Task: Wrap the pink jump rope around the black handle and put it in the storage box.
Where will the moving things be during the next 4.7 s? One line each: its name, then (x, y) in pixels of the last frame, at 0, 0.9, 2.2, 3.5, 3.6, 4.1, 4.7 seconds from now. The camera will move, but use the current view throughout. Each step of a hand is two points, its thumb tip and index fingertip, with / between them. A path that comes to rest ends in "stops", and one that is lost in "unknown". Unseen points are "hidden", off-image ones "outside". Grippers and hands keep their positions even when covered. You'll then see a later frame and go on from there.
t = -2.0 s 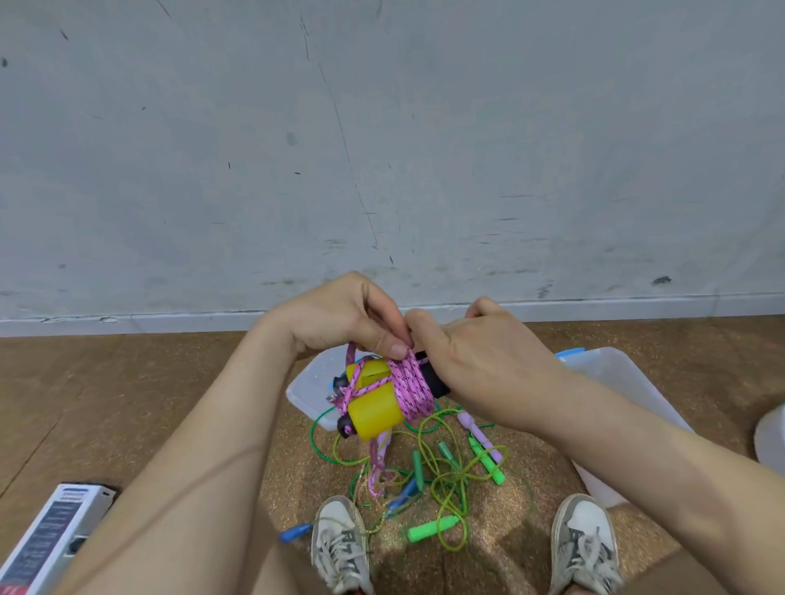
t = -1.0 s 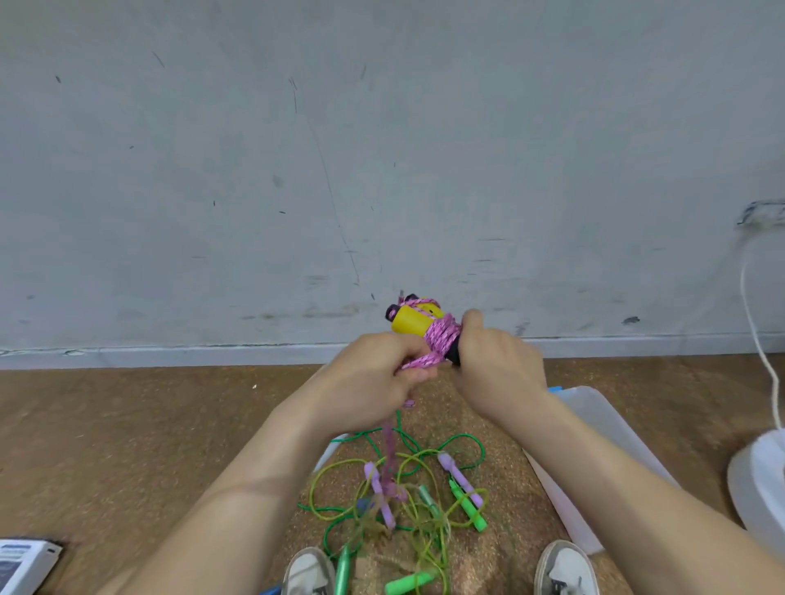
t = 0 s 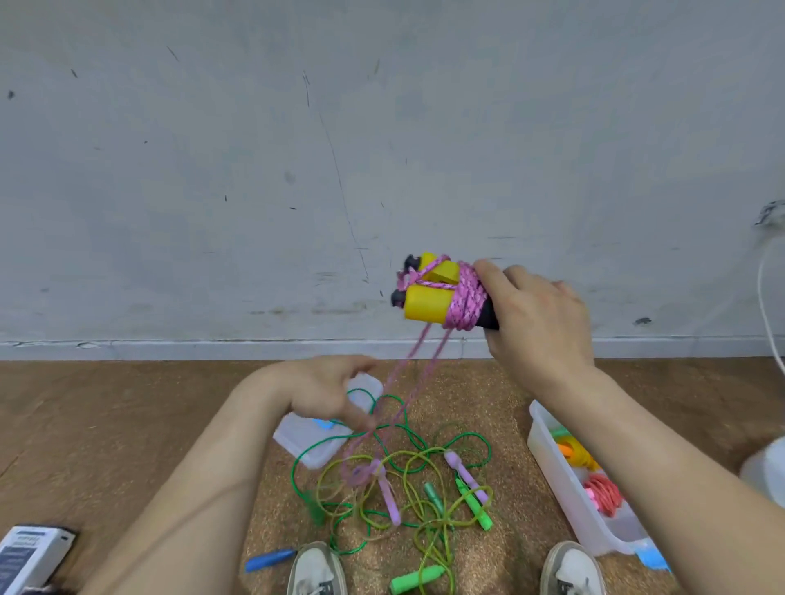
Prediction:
pink jump rope with black and yellow handles: (464, 297) (443, 381) (401, 442) (420, 415) (428, 417) (436, 392) (512, 282)
orange jump rope with blue handles: (288, 552) (288, 552) (288, 552) (288, 552) (288, 552) (288, 552) (430, 461)
left hand: (376, 429)/(381, 370) (433, 362)/(440, 365) (393, 407)/(387, 390) (431, 391)/(422, 372) (444, 386)/(421, 396) (410, 362)/(424, 391) (409, 381)/(421, 381)
right hand: (496, 323)/(484, 271) (475, 373)/(469, 341) (450, 418)/(401, 384) (463, 386)/(434, 380) (464, 401)/(432, 380) (410, 434)/(382, 337) (507, 263)/(477, 269)

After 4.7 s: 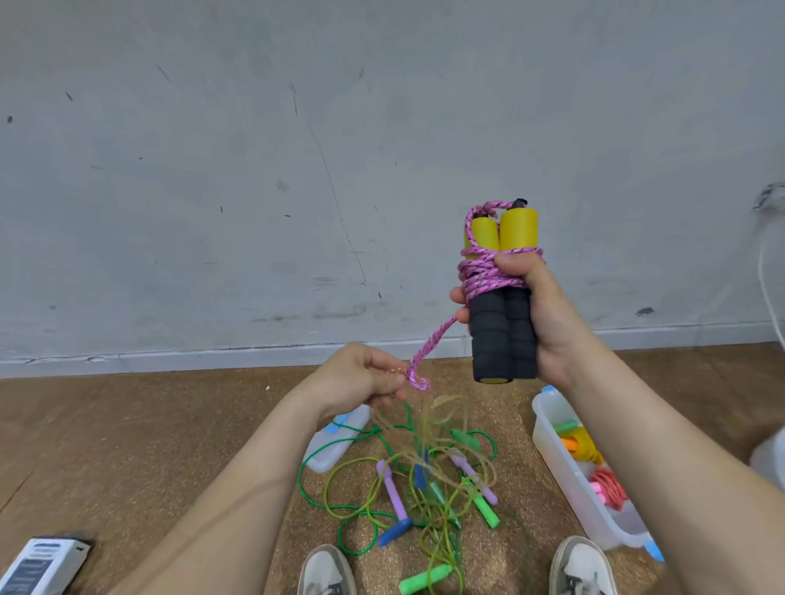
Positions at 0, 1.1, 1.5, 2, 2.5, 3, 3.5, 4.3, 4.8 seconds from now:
pink jump rope with black and yellow handles: (498, 280) (482, 281) (487, 265) (523, 249) (509, 288) (485, 361) (458, 323) (518, 281) (558, 259)
orange jump rope with blue handles: (417, 460) (374, 442) (400, 454) (454, 419) (404, 455) (363, 364) (344, 494) (385, 386) (337, 386)
jump rope with translucent green handles: (460, 439) (460, 439) (460, 439) (478, 420) (366, 464) (331, 397) (369, 511) (369, 511) (481, 392)
left hand: (402, 382)/(414, 381) (389, 327)/(397, 341) (408, 368)/(409, 354) (448, 351)/(447, 359) (399, 336)/(419, 330) (193, 283)/(211, 267) (343, 381)/(390, 358) (344, 300)/(356, 325) (183, 338)/(192, 320)
right hand: (490, 261)/(461, 268) (492, 265)/(436, 278) (503, 248)/(444, 256) (539, 223)/(495, 236) (505, 269)/(461, 278) (484, 361)/(459, 380) (461, 310)/(421, 335) (503, 265)/(493, 278) (558, 240)/(553, 267)

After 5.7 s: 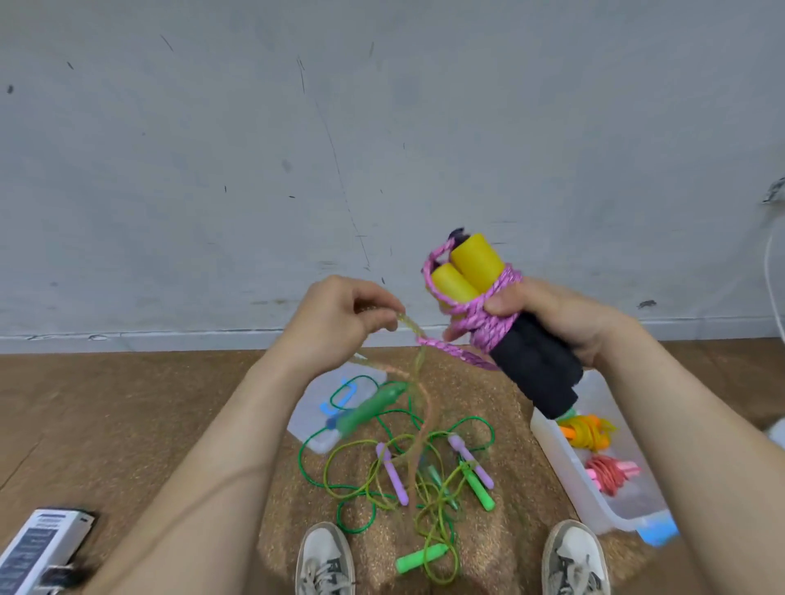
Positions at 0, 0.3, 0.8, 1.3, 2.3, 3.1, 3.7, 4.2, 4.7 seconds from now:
pink jump rope with black and yellow handles: (495, 319) (466, 334) (453, 325) (487, 263) (487, 263) (477, 293) (474, 288) (461, 304) (450, 308)
orange jump rope with blue handles: (411, 411) (407, 428) (379, 426) (429, 419) (415, 411) (396, 487) (385, 455) (388, 459) (391, 431)
jump rope with translucent green handles: (374, 405) (435, 397) (415, 406) (419, 346) (431, 347) (424, 401) (430, 378) (446, 375) (433, 382)
left hand: (391, 313)/(404, 313) (376, 262)/(385, 271) (378, 257)/(389, 254) (428, 322)/(421, 297) (406, 325)/(396, 310) (426, 342)/(422, 346) (403, 335)/(408, 336) (411, 349)/(415, 339) (396, 342)/(407, 327)
right hand: (485, 314)/(454, 320) (472, 329)/(424, 337) (455, 310)/(391, 322) (508, 239)/(420, 258) (498, 237)/(434, 247) (487, 272)/(423, 283) (482, 262)/(426, 288) (461, 279)/(418, 292) (439, 298)/(420, 308)

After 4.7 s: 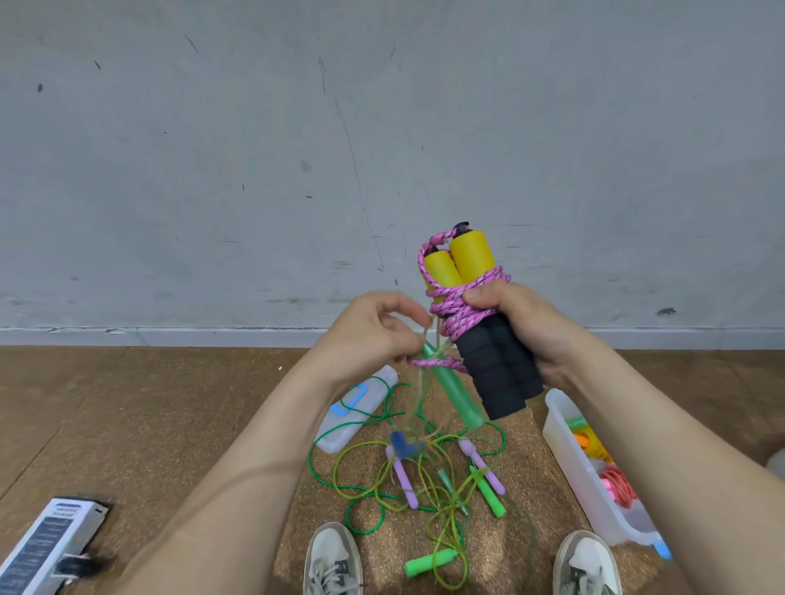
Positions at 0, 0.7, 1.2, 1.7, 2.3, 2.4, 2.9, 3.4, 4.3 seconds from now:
pink jump rope with black and yellow handles: (472, 313) (483, 319) (484, 296) (503, 275) (512, 267) (507, 269) (517, 261) (486, 293) (516, 291)
orange jump rope with blue handles: (411, 436) (416, 435) (423, 408) (423, 410) (421, 398) (421, 402) (424, 410) (413, 419) (411, 401)
jump rope with translucent green handles: (451, 386) (418, 332) (389, 251) (326, 288) (457, 355) (425, 363) (459, 380) (424, 389) (450, 397)
left hand: (415, 345)/(427, 331) (374, 313)/(392, 307) (377, 291)/(365, 283) (366, 257)/(402, 285) (422, 326)/(441, 315) (435, 331)/(448, 310) (431, 338)/(454, 329) (436, 341)/(435, 339) (410, 313)/(413, 316)
right hand: (462, 302)/(441, 312) (470, 309)/(448, 321) (472, 283)/(440, 279) (514, 252)/(446, 251) (521, 241)/(446, 255) (518, 240)/(441, 256) (520, 229)/(456, 242) (478, 270)/(466, 289) (508, 264)/(468, 277)

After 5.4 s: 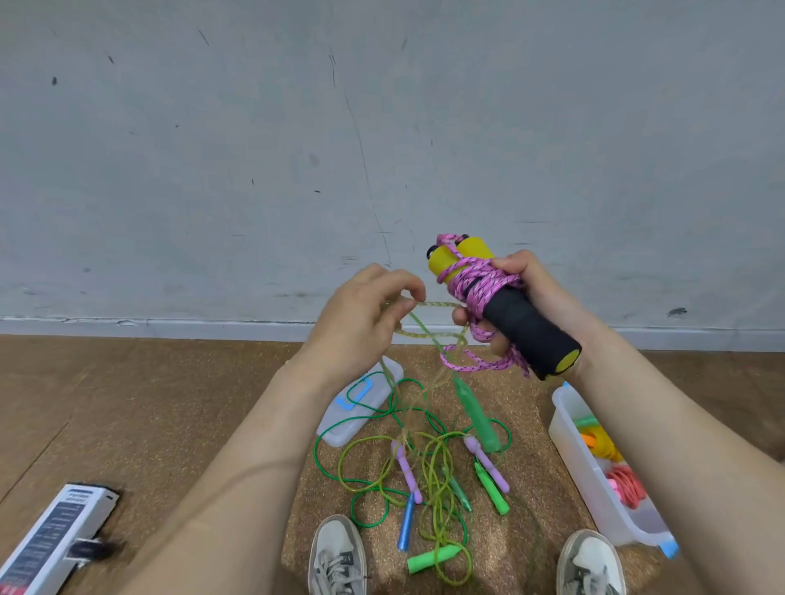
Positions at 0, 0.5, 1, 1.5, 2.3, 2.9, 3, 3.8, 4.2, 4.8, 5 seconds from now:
pink jump rope with black and yellow handles: (488, 294) (491, 299) (473, 307) (459, 328) (498, 292) (505, 308) (499, 315) (519, 263) (548, 249) (573, 283) (550, 270)
orange jump rope with blue handles: (407, 423) (403, 419) (408, 433) (408, 422) (449, 416) (405, 394) (399, 402) (456, 412) (474, 425) (396, 387) (468, 445)
jump rope with translucent green handles: (472, 409) (477, 398) (431, 376) (420, 324) (434, 407) (413, 396) (402, 398) (444, 438) (484, 449) (426, 449) (447, 487)
left hand: (410, 298)/(427, 300) (431, 327)/(436, 333) (424, 352)/(411, 363) (382, 262)/(407, 260) (429, 351)/(455, 310) (404, 335)/(395, 359) (400, 335)/(398, 355) (417, 383)/(393, 357) (472, 424)/(477, 412) (314, 359)/(329, 358) (404, 393)/(399, 396)
right hand: (487, 265)/(443, 287) (488, 272)/(456, 296) (465, 282)/(437, 303) (441, 301)/(422, 328) (493, 258)/(436, 293) (494, 283)/(488, 300) (482, 296)/(475, 309) (519, 241)/(482, 255) (553, 240)/(523, 256) (575, 260)/(562, 279) (552, 247)/(520, 262)

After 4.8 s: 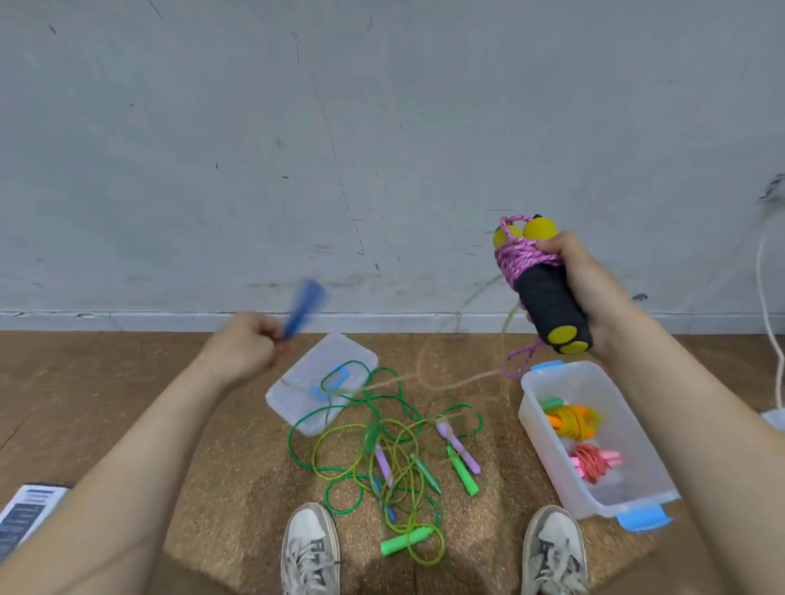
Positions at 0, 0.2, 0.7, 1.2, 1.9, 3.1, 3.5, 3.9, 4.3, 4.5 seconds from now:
pink jump rope with black and yellow handles: (531, 269) (509, 255) (495, 249) (489, 262) (502, 277) (494, 249) (534, 271) (534, 276) (491, 254) (508, 268)
orange jump rope with blue handles: (362, 374) (432, 429) (426, 410) (424, 421) (406, 426) (415, 434) (388, 336) (391, 364) (417, 464) (406, 452)
jump rope with translucent green handles: (374, 432) (392, 467) (416, 458) (421, 457) (436, 452) (415, 455) stops
left hand: (278, 348)/(294, 347) (369, 380)/(366, 383) (430, 342)/(436, 344) (425, 348)/(396, 345) (403, 298)/(395, 304) (455, 369)/(448, 334) (324, 264)/(339, 267) (218, 320)/(229, 300) (468, 413)/(464, 388) (413, 344)/(408, 360)
right hand: (533, 246)/(521, 264) (511, 233)/(482, 248) (497, 228)/(481, 240) (498, 240)/(484, 246) (500, 253)/(488, 262) (494, 229)/(476, 243) (534, 243)/(528, 257) (534, 249)/(525, 261) (497, 232)/(470, 246) (511, 238)/(495, 253)

